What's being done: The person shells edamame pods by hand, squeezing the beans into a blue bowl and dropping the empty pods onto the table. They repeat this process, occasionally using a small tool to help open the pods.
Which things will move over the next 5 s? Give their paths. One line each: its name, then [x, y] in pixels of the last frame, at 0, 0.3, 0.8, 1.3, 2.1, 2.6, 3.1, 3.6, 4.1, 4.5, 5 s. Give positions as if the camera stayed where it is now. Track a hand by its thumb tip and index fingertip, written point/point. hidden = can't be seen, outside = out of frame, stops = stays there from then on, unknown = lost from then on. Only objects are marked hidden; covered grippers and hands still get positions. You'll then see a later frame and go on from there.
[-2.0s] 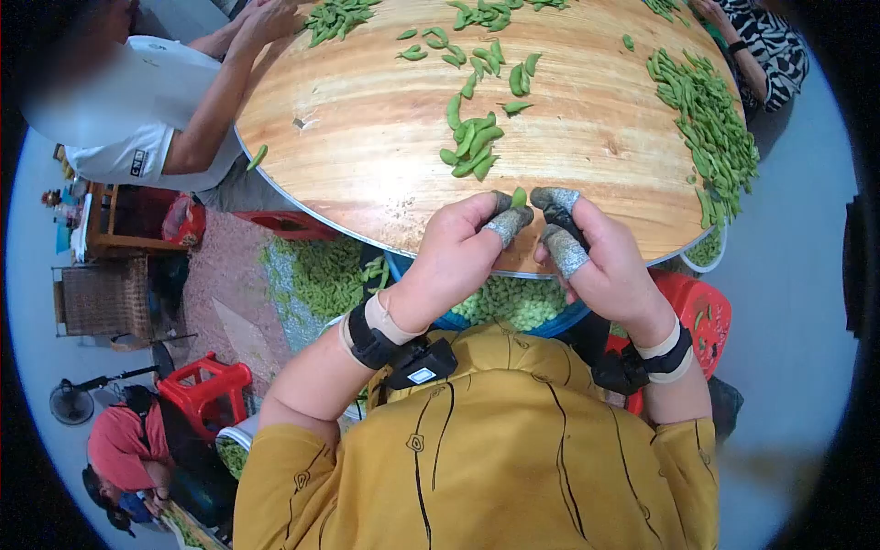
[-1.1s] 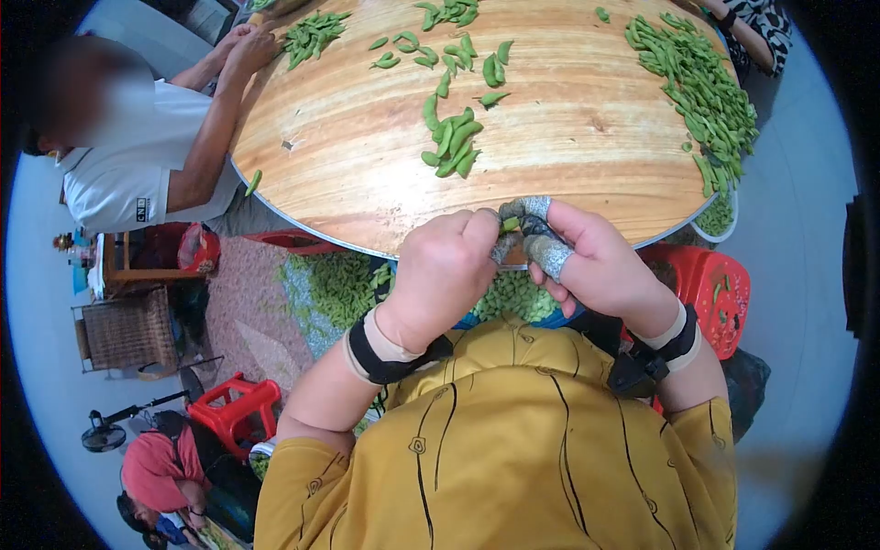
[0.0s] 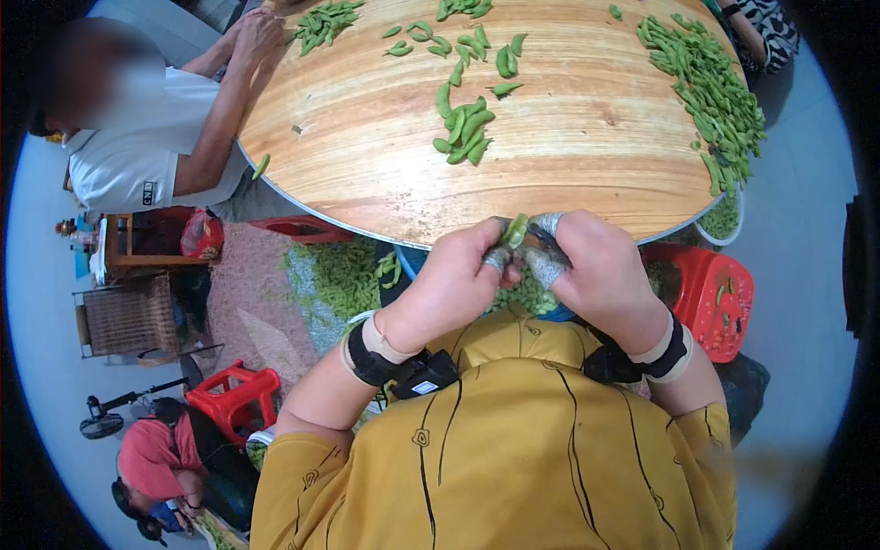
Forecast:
small black shelling tool: [545, 241] [532, 237] [478, 138] [548, 210] [544, 211] [542, 210] [543, 207] [539, 234] [534, 256] [491, 112] [564, 151]
green edamame pod: [516, 231] [510, 252] hidden hidden hidden hidden hidden hidden hidden hidden hidden
green edamame pod: [478, 151] [478, 151] [473, 149] [518, 238] [515, 217] [515, 208] [512, 201] [515, 225] [498, 254] hidden hidden
green edamame pod: [443, 144] [443, 144] [443, 144] [443, 144] [443, 144] [443, 144] [443, 144] [443, 144] [443, 144] [443, 144] [523, 183]
left hand: [490, 262]/[517, 252] [485, 274]/[504, 270] [384, 297]/[383, 280] [500, 257]/[517, 260] [494, 229]/[495, 219] [494, 224]/[502, 216] [496, 222]/[497, 214] [488, 216]/[506, 223] [481, 261]/[474, 274] [406, 294]/[394, 283] [501, 204]/[505, 189]
right hand: [547, 265]/[551, 242] [537, 258]/[540, 235] [475, 158]/[494, 146] [531, 243]/[522, 218] [546, 234]/[511, 199] [541, 231]/[506, 194] [544, 230]/[512, 191] [543, 241]/[523, 215] [529, 267]/[522, 253] [490, 124]/[492, 109] [540, 169]/[536, 167]

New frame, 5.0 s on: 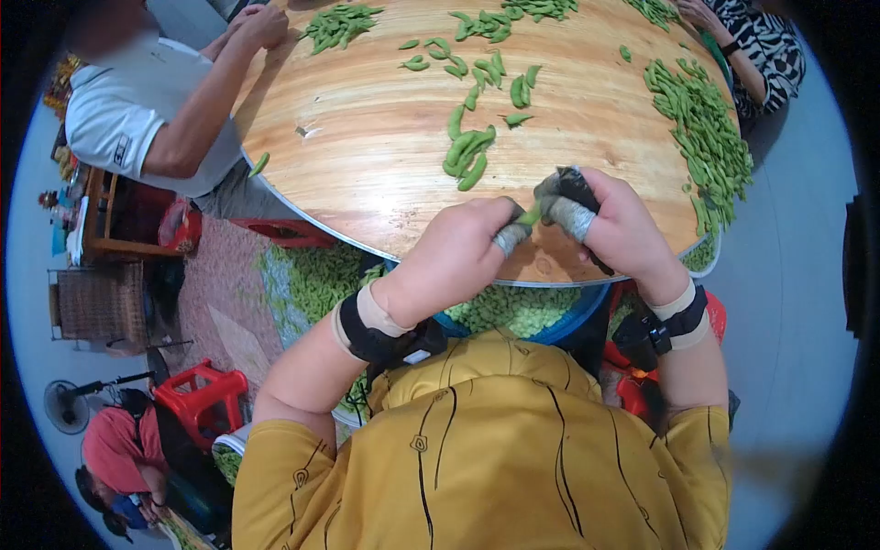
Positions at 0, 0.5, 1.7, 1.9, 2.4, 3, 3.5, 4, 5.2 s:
small black shelling tool: [577, 191] [564, 220] [555, 245] [574, 250] [546, 278] [564, 274] [565, 265] [552, 260] [533, 207]
green edamame pod: [529, 214] [531, 203] [525, 237] [519, 251] [524, 291] [518, 280] [518, 277] hidden hidden
green edamame pod: [473, 173] [473, 173] [473, 173] [473, 173] [473, 173] [473, 173] [473, 173] [473, 173] [505, 213]
left hand: [510, 234]/[514, 220] [515, 232]/[526, 229] [509, 256]/[524, 257] [502, 277]/[528, 262] [497, 314]/[505, 302] [484, 304]/[512, 295] [503, 266]/[510, 291] [515, 295]/[527, 302] [473, 252]/[483, 242]
right hand: [554, 206]/[548, 203] [564, 240]/[537, 212] [556, 259]/[529, 234] [551, 263]/[538, 236] [544, 295]/[553, 278] [542, 296]/[539, 281] [538, 284]/[534, 266] [529, 284]/[522, 274] [512, 233]/[517, 226]

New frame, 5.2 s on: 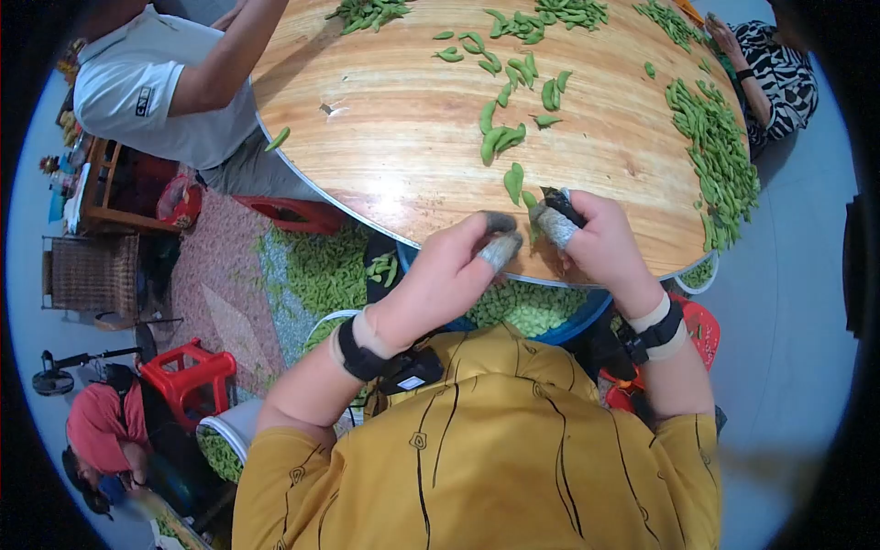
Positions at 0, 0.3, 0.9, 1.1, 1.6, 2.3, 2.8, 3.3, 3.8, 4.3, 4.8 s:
small black shelling tool: [562, 206] [585, 239] [581, 245] [587, 252] [573, 247] [567, 256] [549, 188] [575, 193] [519, 171] [554, 229] [563, 260]
green edamame pod: [532, 210] [545, 212] [558, 237] [568, 244] [554, 232] [546, 268] [386, 297] hidden hidden hidden hidden
green edamame pod: [518, 176] [518, 176] [518, 176] [518, 176] [518, 176] [518, 176] [518, 176] [547, 215] [428, 302] hidden hidden
green edamame pod: [512, 187] [512, 187] [512, 187] [512, 187] [512, 187] [512, 187] [512, 187] [512, 187] [503, 181] [512, 247] [524, 250]
left hand: [504, 244]/[512, 237] [534, 234]/[543, 228] [542, 254]/[547, 248] [541, 254]/[555, 260] [537, 251]/[537, 251] [515, 283]/[537, 282] [386, 301]/[385, 288] [514, 256]/[517, 233] [421, 309]/[410, 295] [522, 260]/[530, 265] [524, 274]/[524, 280]
right hand: [541, 230]/[544, 224] [569, 248]/[563, 227] [583, 263]/[559, 233] [594, 263]/[567, 239] [572, 262]/[552, 242] [565, 278]/[574, 260] [547, 204]/[550, 196] [552, 208]/[551, 210] [514, 190]/[530, 184] [533, 246]/[520, 250] [559, 282]/[541, 243]

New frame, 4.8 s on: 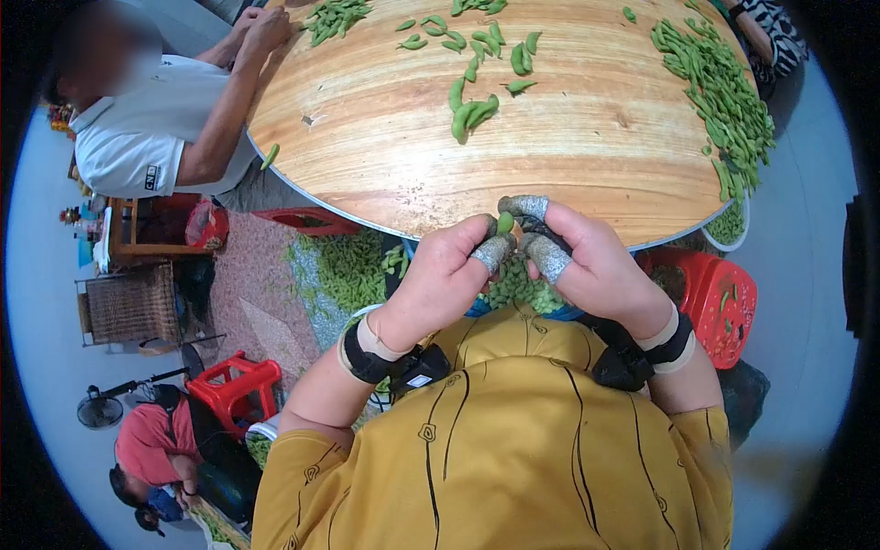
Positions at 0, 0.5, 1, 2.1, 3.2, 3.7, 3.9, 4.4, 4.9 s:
small black shelling tool: [540, 230] [540, 233] [546, 238] [450, 113] [549, 208] [542, 217] [539, 219] [544, 226] [545, 225]
green edamame pod: [505, 224] [513, 231] [516, 247] hidden hidden hidden hidden hidden hidden
green edamame pod: [461, 121] [461, 121] [461, 121] [453, 121] [516, 201] [512, 224] [511, 216] [517, 223] [517, 222]
left hand: [502, 249]/[505, 256] [486, 238]/[519, 244] [490, 254]/[506, 271] [377, 292]/[362, 289] [506, 231]/[510, 220] [507, 250]/[505, 236] [486, 242]/[491, 225] [486, 236]/[486, 230] [499, 233]/[505, 193]
right hand: [538, 253]/[513, 214] [538, 252]/[507, 228] [524, 263]/[514, 248] [455, 125]/[468, 113] [556, 231]/[525, 195] [547, 240]/[514, 217] [550, 250]/[514, 226] [557, 255]/[525, 237] [558, 251]/[518, 233]

